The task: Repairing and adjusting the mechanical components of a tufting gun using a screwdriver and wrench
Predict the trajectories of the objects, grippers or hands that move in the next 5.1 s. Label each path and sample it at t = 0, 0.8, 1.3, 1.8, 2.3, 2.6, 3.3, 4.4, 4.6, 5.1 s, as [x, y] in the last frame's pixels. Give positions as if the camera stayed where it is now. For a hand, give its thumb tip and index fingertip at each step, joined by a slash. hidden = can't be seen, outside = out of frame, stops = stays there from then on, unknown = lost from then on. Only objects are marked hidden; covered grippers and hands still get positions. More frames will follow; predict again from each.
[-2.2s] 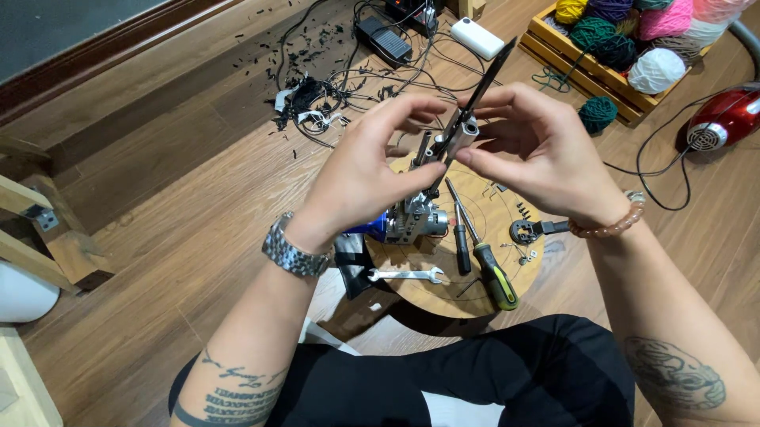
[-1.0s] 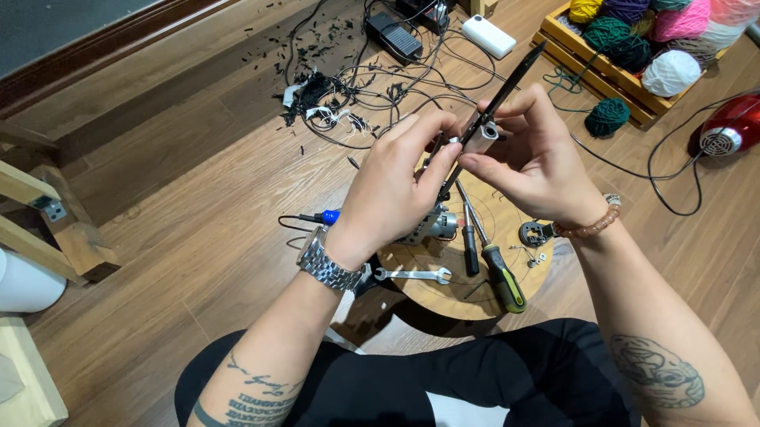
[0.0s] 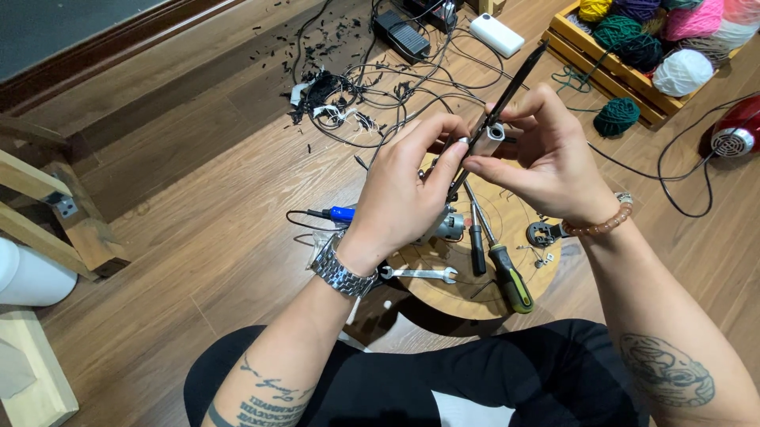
metal tufting gun with blue handle: [443, 222] [442, 222] [439, 222] [441, 223] [440, 225] [439, 226] [439, 225] [430, 222] [424, 223] [423, 216]
black needle with silver mounting block: [492, 121] [491, 122] [494, 122] [513, 107] [494, 123] stops
left hand: [460, 145]/[467, 140] [457, 146]/[464, 138] [459, 146]/[465, 138] [458, 148]/[464, 140] [457, 148]/[463, 140] [457, 148]/[464, 140] [455, 151]/[461, 145] [449, 167]/[457, 140] [446, 181]/[451, 127] [435, 193]/[434, 155]
right hand: [475, 169]/[512, 127] [475, 173]/[507, 126] [488, 162]/[504, 123] [502, 148]/[522, 107] [487, 166]/[501, 123] [488, 168]/[503, 125] [490, 163]/[495, 121] [489, 165]/[499, 125] stops

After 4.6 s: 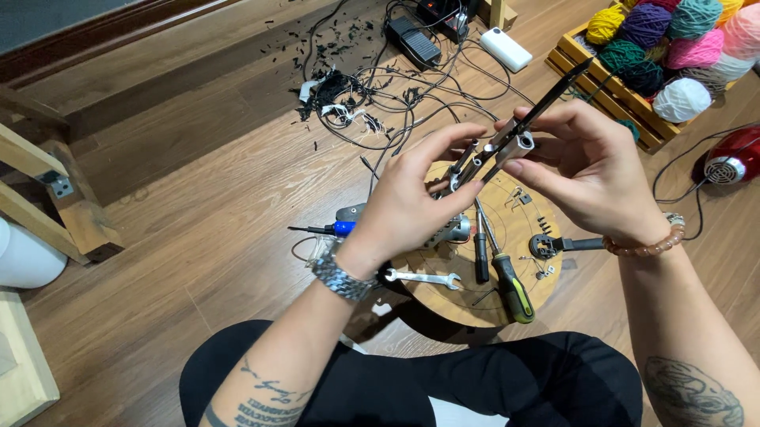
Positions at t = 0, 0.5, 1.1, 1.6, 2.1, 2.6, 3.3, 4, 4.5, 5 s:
metal tufting gun with blue handle: [449, 225] [442, 220] [441, 211] stops
left hand: [474, 185]/[484, 132] [457, 198]/[457, 159] [439, 261]/[437, 176] [439, 237]/[430, 192] [433, 256]/[434, 182] [434, 251]/[427, 184] [440, 243]/[424, 182] [428, 249]/[431, 184] stops

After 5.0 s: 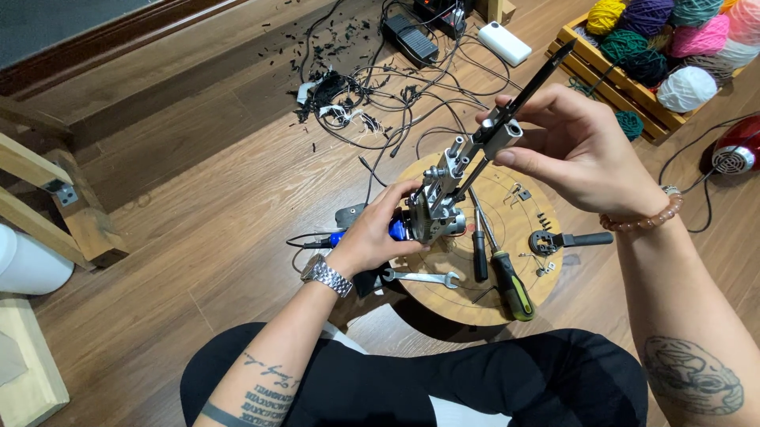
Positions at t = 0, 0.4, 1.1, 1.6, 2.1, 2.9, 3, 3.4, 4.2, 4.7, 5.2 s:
metal tufting gun with blue handle: [436, 208] [435, 209] [435, 209] [441, 217] [446, 225] [464, 206] [464, 206] [471, 203] [474, 228] stops
left hand: [423, 249]/[422, 184] [425, 251]/[422, 184] [425, 251]/[423, 183] [477, 181]/[462, 122] [471, 170]/[474, 140] [494, 180]/[485, 166] [495, 177]/[485, 167] [492, 181]/[482, 173] [530, 155]/[514, 100] [529, 162]/[513, 111] [525, 163]/[519, 115]
right hand: [506, 161]/[512, 122] [505, 161]/[510, 128] [496, 174]/[507, 130] [495, 169]/[513, 131] [499, 176]/[514, 130] [504, 172]/[516, 132] [507, 172]/[511, 132] [504, 170]/[512, 130] [507, 163]/[511, 126] [496, 178]/[509, 122] [522, 162]/[528, 107]

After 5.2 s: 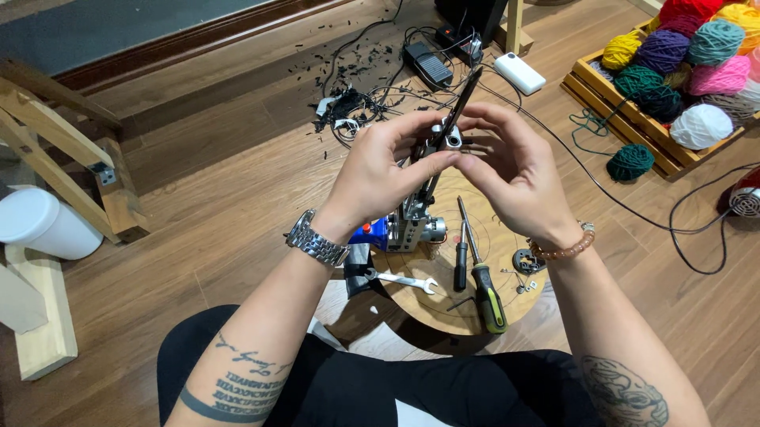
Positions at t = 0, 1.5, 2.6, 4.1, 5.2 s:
left hand: [456, 158]/[456, 118] [416, 179]/[426, 137] [436, 166]/[436, 138] [414, 179]/[429, 136] [424, 182]/[433, 153]
right hand: [458, 159]/[465, 112] [445, 159]/[460, 111] [426, 171]/[452, 133] [427, 167]/[453, 124] [437, 164]/[453, 130]

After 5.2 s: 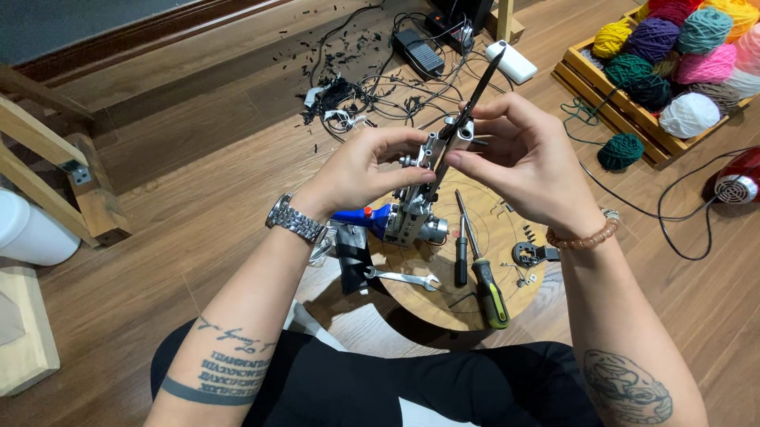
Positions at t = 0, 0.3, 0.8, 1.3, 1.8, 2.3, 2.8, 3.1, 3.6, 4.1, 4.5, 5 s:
black needle with silver mounting block: [463, 122] [465, 123] [464, 121] [464, 122] [492, 105] [482, 142] [476, 165] [473, 166] [477, 158] [482, 150] [485, 120] [476, 118]
left hand: [435, 181]/[443, 150] [430, 188]/[439, 156] [426, 188]/[434, 153] [425, 187]/[430, 151] [424, 189]/[430, 152] [423, 184]/[430, 144] [420, 182]/[429, 144] [423, 181]/[432, 144] [419, 184]/[429, 145] [420, 185]/[427, 145] [440, 150]/[447, 132] [439, 155]/[446, 130]
right hand: [451, 162]/[468, 126] [452, 159]/[466, 122] [453, 163]/[471, 124] [452, 162]/[467, 123] [470, 136]/[491, 94] [433, 172]/[439, 182] [433, 169]/[453, 162] [431, 165]/[451, 160] [425, 194]/[432, 200] [460, 166]/[467, 139] [469, 151]/[472, 107] [459, 155]/[475, 105]

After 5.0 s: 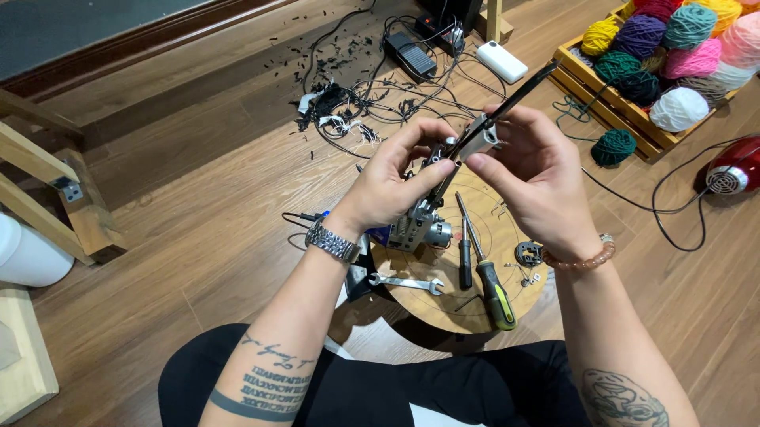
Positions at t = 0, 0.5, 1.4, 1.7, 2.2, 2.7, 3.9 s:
black needle with silver mounting block: [487, 126] [473, 130] stops
right hand: [471, 163]/[486, 112] [462, 173]/[479, 134] [462, 171]/[489, 134] [468, 171]/[486, 131] [468, 173]/[484, 129] [468, 172]/[487, 130] [465, 171]/[491, 133]

